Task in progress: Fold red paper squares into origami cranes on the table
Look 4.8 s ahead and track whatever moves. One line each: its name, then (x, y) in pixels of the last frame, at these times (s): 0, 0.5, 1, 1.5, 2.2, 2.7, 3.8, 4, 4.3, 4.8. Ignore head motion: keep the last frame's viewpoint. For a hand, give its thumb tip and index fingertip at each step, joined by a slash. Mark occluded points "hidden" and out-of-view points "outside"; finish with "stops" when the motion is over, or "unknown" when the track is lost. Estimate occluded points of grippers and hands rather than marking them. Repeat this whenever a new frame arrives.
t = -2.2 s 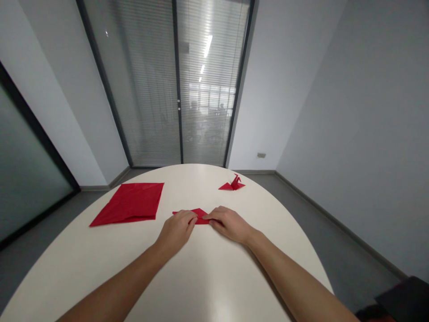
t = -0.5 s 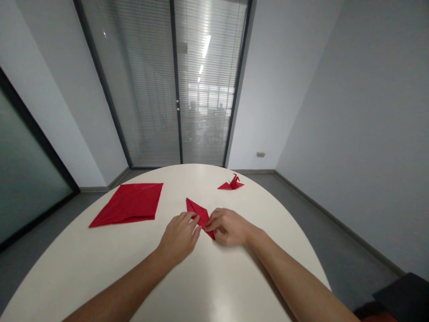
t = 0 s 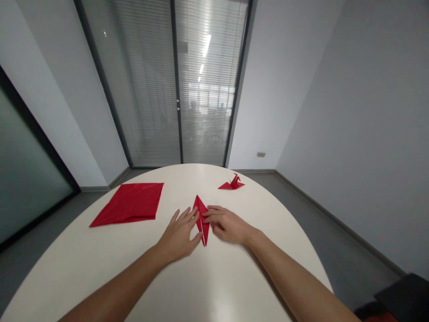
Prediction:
left hand: (199, 232)/(202, 214) (197, 232)/(205, 218) (202, 234)/(206, 221) (201, 233)/(208, 223) (204, 237)/(210, 228) (198, 237)/(207, 229) (198, 226)/(203, 229) (197, 225)/(202, 227) stops
right hand: (216, 226)/(201, 226) (212, 225)/(203, 227) (211, 225)/(205, 228) (209, 223)/(204, 223) (211, 216)/(209, 217) (212, 221)/(204, 219) (209, 221)/(205, 224) (208, 220)/(205, 222) (208, 219)/(204, 220) (209, 218)/(201, 215)

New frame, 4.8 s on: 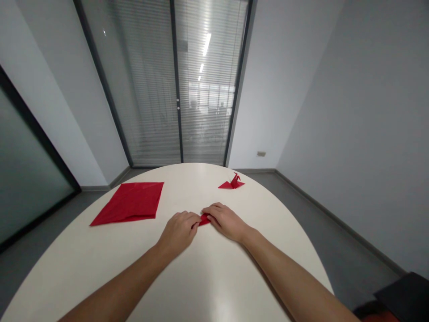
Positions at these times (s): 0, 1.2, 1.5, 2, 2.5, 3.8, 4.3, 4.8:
right hand: (209, 217)/(201, 214) (211, 220)/(203, 216) (212, 223)/(207, 222) (210, 220)/(205, 217) (208, 220)/(204, 213) (209, 219)/(202, 218) (208, 222)/(203, 220) (213, 220)/(205, 221)

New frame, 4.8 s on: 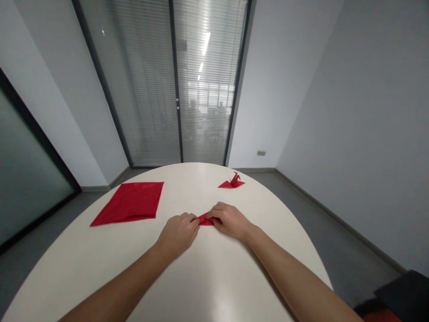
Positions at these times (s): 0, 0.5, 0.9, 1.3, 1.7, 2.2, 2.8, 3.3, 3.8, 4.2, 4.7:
left hand: (197, 226)/(198, 226) (202, 231)/(202, 223) (203, 234)/(205, 220) (198, 230)/(197, 214) (200, 232)/(203, 212) (202, 236)/(205, 216) (201, 235)/(207, 217) (203, 233)/(209, 221) (193, 229)/(207, 223) (195, 225)/(204, 222) (198, 222)/(201, 224)
right hand: (214, 219)/(206, 221) (229, 216)/(217, 219) (210, 223)/(202, 210) (206, 225)/(209, 207) (208, 225)/(208, 206) (210, 223)/(212, 205) (212, 220)/(218, 203) (214, 219)/(208, 208) (215, 219)/(204, 214) (212, 226)/(203, 220) (210, 223)/(209, 223)

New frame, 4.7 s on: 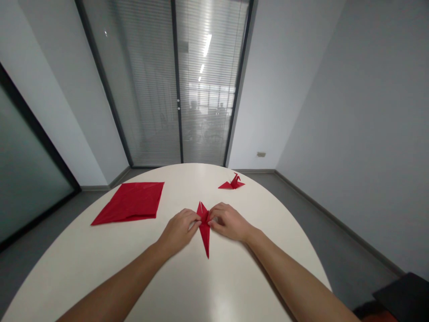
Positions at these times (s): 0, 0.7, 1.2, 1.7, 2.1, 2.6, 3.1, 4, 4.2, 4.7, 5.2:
partly folded red origami paper: (204, 225) (203, 226) (204, 227) (203, 217) (205, 212) (205, 222) (205, 223) (204, 215) (204, 213) (207, 211) (206, 216)
left hand: (199, 222)/(202, 224) (198, 221)/(202, 222) (196, 224)/(203, 222) (196, 217)/(201, 216) (200, 214)/(203, 212) (200, 213)/(202, 210) (200, 214)/(201, 214) (200, 217)/(203, 214) (195, 215)/(199, 216) (199, 220)/(205, 219) (200, 221)/(201, 209)
right hand: (210, 223)/(209, 224) (208, 221)/(203, 217) (209, 221)/(207, 221) (211, 217)/(206, 216) (208, 212)/(205, 212) (208, 210)/(203, 210) (206, 212)/(203, 210) (211, 217)/(204, 214) (212, 215)/(206, 208) (210, 209)/(210, 197) (208, 216)/(209, 199)

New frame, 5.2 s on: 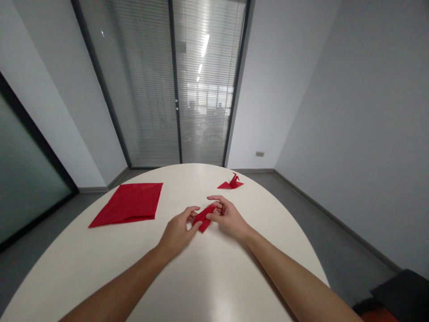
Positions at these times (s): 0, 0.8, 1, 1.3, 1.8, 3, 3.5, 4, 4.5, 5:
left hand: (198, 221)/(200, 210) (201, 220)/(208, 215) (201, 220)/(208, 215) (203, 225)/(208, 215) (199, 221)/(204, 218) stops
right hand: (207, 217)/(207, 199) (211, 209)/(210, 209) (210, 210)/(210, 210) (211, 208)/(211, 209) (210, 209)/(212, 209) (208, 211)/(208, 214) (208, 211)/(209, 211) (209, 210)/(210, 212) (210, 209)/(210, 212) (205, 216)/(205, 213)

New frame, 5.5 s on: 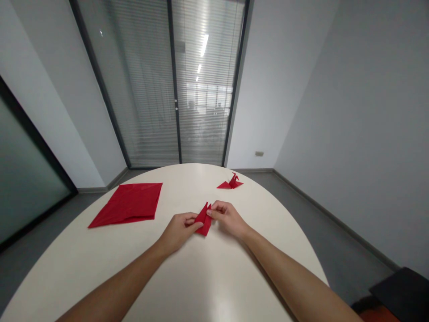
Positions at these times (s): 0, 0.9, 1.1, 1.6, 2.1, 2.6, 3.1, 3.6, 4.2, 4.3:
partly folded red origami paper: (203, 220) (203, 220) (199, 215) (200, 214) stops
left hand: (204, 223)/(207, 220) (202, 223)/(204, 223) (201, 219)/(201, 217) (200, 218)/(198, 209) (200, 219)/(196, 207) (201, 219)/(199, 213) (201, 217)/(199, 212) (201, 217)/(201, 214) (199, 217)/(196, 210) (198, 216)/(195, 210)
right hand: (207, 212)/(210, 215) (207, 209)/(207, 214) (203, 217)/(205, 207) (204, 218)/(208, 212) (205, 216)/(208, 210) (205, 216)/(207, 212) (203, 223)/(206, 215) (204, 218)/(210, 208) (206, 214)/(208, 207) (206, 214)/(207, 208)

